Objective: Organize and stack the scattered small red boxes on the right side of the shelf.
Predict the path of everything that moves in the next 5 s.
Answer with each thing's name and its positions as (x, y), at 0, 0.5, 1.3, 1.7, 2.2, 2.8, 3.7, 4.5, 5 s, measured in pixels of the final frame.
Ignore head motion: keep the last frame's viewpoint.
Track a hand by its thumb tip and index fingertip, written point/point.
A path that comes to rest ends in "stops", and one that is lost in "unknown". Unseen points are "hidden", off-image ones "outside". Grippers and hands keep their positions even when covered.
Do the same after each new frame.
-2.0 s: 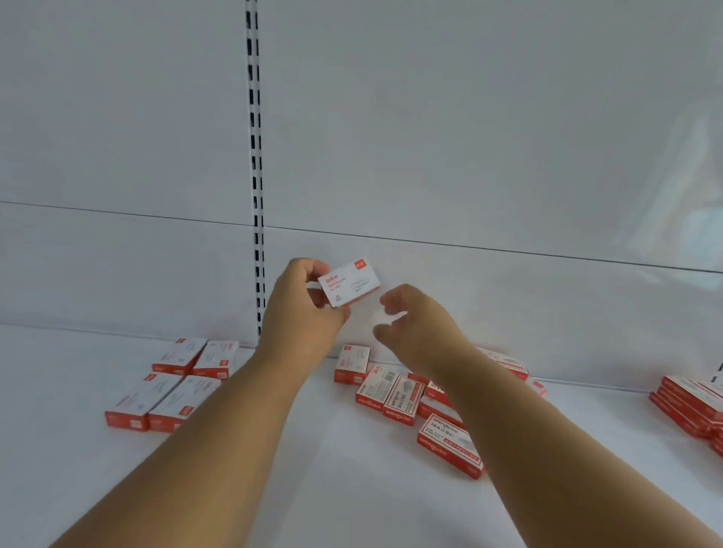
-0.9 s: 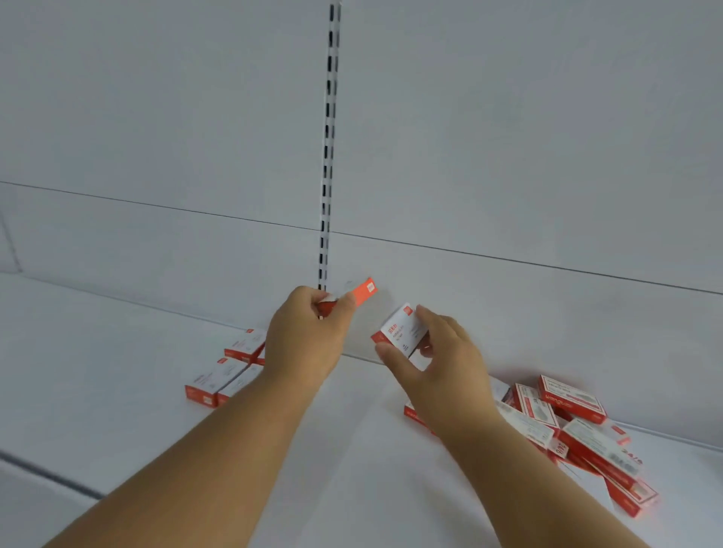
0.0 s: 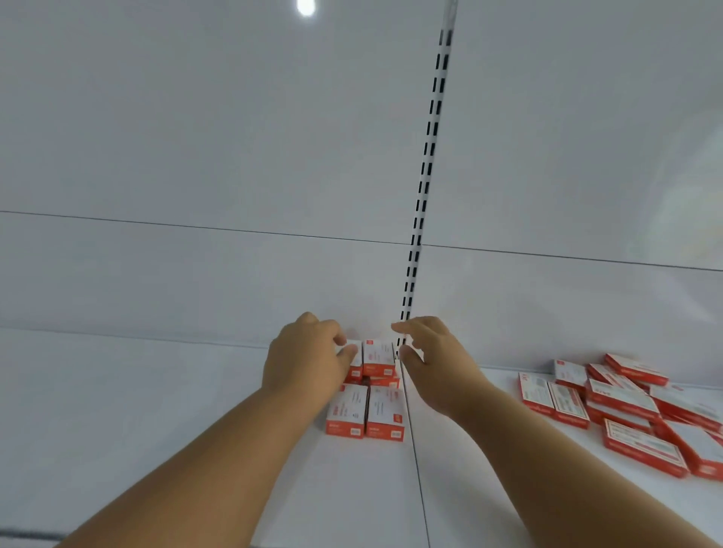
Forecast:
small red staple box: (622, 398) (591, 389) (538, 374) (553, 365) (590, 348) outside outside outside outside
small red staple box: hidden hidden (663, 394) (671, 369) (692, 377) outside outside outside outside
small red staple box: (636, 368) (636, 368) (636, 368) (636, 368) (636, 368) (636, 368) (636, 368) (636, 368) (666, 348)
left hand: (357, 339)/(347, 340) (554, 378)/(544, 377) (608, 385)/(603, 365) (607, 370)/(612, 346) (626, 349)/(628, 357) outside outside (651, 374)/(634, 370) (647, 383)/(612, 366)
right hand: (402, 343)/(389, 324) (595, 382)/(585, 361) (684, 400)/(670, 373) (711, 378)/(697, 380) (712, 392)/(698, 372) outside outside (658, 374)/(638, 360) (658, 358)/(665, 346)

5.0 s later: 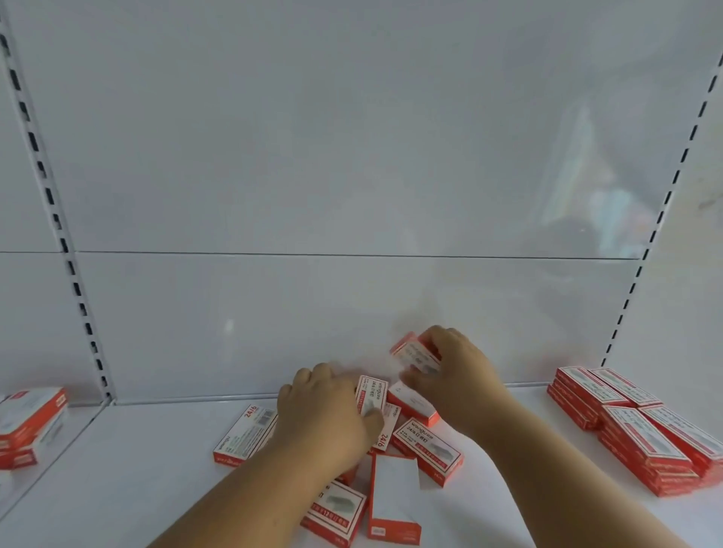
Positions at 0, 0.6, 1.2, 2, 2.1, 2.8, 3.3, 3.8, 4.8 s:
small red staple box: (371, 397) (344, 352) (419, 329) (595, 376) (599, 377) (593, 380) stops
small red staple box: (416, 354) (398, 351) (502, 324) (630, 379) (629, 383) stops
small white box with red ends: (394, 497) (394, 497) (394, 497) (394, 497) (394, 497) (394, 497) (394, 496) (417, 414) (63, 448)
small white box with red ends: (413, 403) (413, 403) (413, 403) (413, 403) (413, 403) (413, 403) (421, 405) (472, 357) (173, 419)
left hand: (382, 402)/(365, 380) (348, 359)/(340, 341) (420, 340)/(417, 316) (601, 380)/(603, 386) (604, 380)/(608, 388) (406, 395)/(423, 385) (417, 515)/(412, 439) (436, 420)/(420, 405) (34, 440)/(68, 446)
right hand: (401, 368)/(412, 352) (395, 363)/(389, 348) (509, 333)/(507, 317) (627, 364)/(636, 370) (627, 364)/(637, 372) (462, 360)/(461, 365) (428, 403)/(432, 375) (475, 368)/(468, 336) (178, 415)/(172, 381)

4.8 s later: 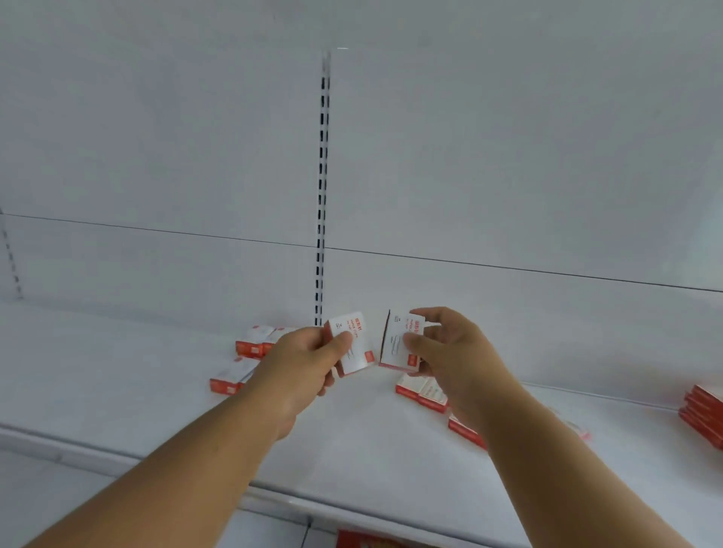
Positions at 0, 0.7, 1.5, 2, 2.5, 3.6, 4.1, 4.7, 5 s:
small white box with red ends: (351, 342) (243, 364) (232, 359) stops
small white box with red ends: (402, 340) (267, 365) stops
small red staple box: (434, 394) (434, 394) (434, 394) (434, 392) (419, 416) (558, 383) outside outside outside
small red staple box: (468, 429) (468, 429) (468, 429) (470, 426) (467, 368) (625, 402) outside outside outside
left hand: (343, 333)/(351, 343) (236, 341)/(222, 342) (419, 371)/(409, 364) (443, 403)/(438, 386) (429, 414)/(401, 393) (554, 398)/(557, 369) outside outside outside/(697, 406)
right hand: (406, 338)/(404, 319) (272, 351)/(288, 337) (452, 380)/(458, 376) (472, 436)/(484, 408) (484, 371)/(452, 369) (625, 407)/(605, 389) outside outside outside

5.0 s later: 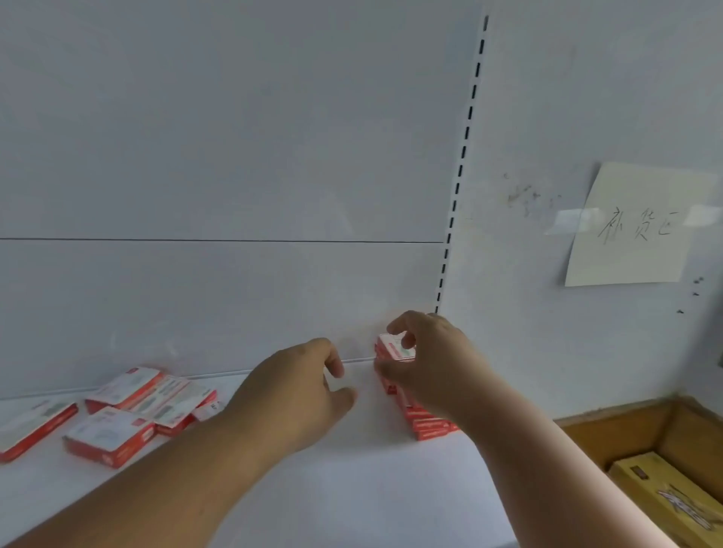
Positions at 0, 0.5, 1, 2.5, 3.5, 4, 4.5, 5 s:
small red staple box: (184, 408) (184, 408) (187, 401) (171, 334) (395, 338) (401, 340) (395, 343) (395, 343)
small red staple box: (209, 411) (209, 411) (217, 368) (222, 345) (429, 335) (432, 337) (427, 340) (422, 343)
left hand: (357, 383)/(339, 371) (115, 425)/(103, 407) (170, 404)/(168, 376) (145, 329)/(168, 332) (396, 323)/(394, 324) (401, 329)/(393, 332) (352, 330)/(346, 314) (28, 425)/(50, 404)
right hand: (375, 355)/(385, 321) (153, 414)/(181, 375) (213, 381)/(231, 362) (237, 339)/(225, 337) (424, 321)/(423, 331) (424, 324)/(426, 338) (369, 306)/(366, 291) (97, 381)/(111, 362)

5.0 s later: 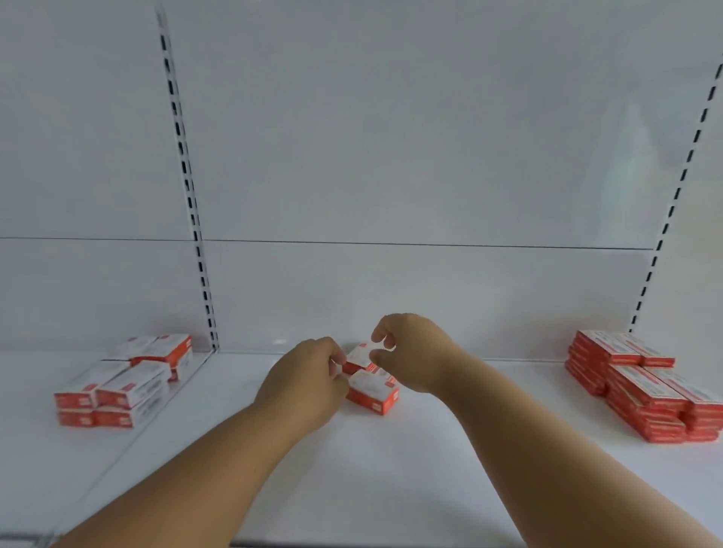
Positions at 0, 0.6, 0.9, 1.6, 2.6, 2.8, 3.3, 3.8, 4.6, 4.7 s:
small white box with red ends: (360, 357) (360, 357) (327, 357) (300, 333) (140, 319) (132, 335) (139, 342) (125, 339) stops
small white box with red ends: (372, 391) (362, 387) (351, 356) (360, 318) (176, 321) (152, 321) (148, 334) (158, 341) stops
left hand: (338, 371)/(345, 359) (336, 370)/(348, 349) (327, 345)/(337, 327) (300, 353)/(298, 325) (121, 342)/(127, 295) (116, 346)/(119, 313) (118, 347)/(123, 321) (119, 340)/(122, 316) (315, 395)/(313, 364) (322, 386)/(314, 359)
right hand: (372, 347)/(373, 335) (343, 400)/(375, 371) (334, 376)/(347, 339) (361, 344)/(363, 288) (161, 339)/(184, 309) (137, 336)/(157, 315) (136, 341)/(146, 332) (157, 333)/(162, 310) (369, 380)/(381, 344) (374, 385)/(384, 342)

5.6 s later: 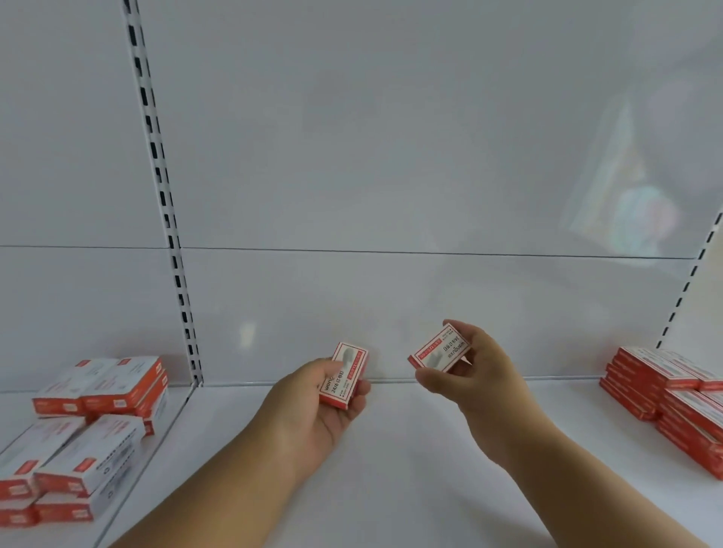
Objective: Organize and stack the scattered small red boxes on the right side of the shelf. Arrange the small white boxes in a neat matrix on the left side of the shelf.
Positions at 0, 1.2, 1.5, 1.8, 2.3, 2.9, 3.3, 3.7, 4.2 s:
small white box with red ends: (34, 454) (34, 454) (34, 454) (34, 454) (34, 454) (33, 451) (47, 435) (60, 456) (238, 534)
small white box with red ends: (92, 453) (92, 453) (92, 453) (92, 453) (92, 453) (95, 447) (126, 427) (198, 472) (328, 527)
small red staple box: (343, 374) (715, 399) (722, 405) outside outside hidden hidden hidden hidden
small red staple box: (439, 349) outside outside outside outside hidden hidden hidden hidden
left hand: (342, 367)/(359, 361) (721, 398)/(687, 375) outside/(702, 399) (699, 393)/(699, 412) (410, 424)/(397, 408) (11, 457)/outside (23, 460)/(17, 451) (39, 513)/(13, 443) outside/(240, 502)
right hand: (415, 374)/(439, 324) outside outside outside (440, 363)/(446, 345) (36, 477)/(103, 416) (82, 484)/(106, 395) (160, 497)/(181, 430) (324, 513)/(313, 484)

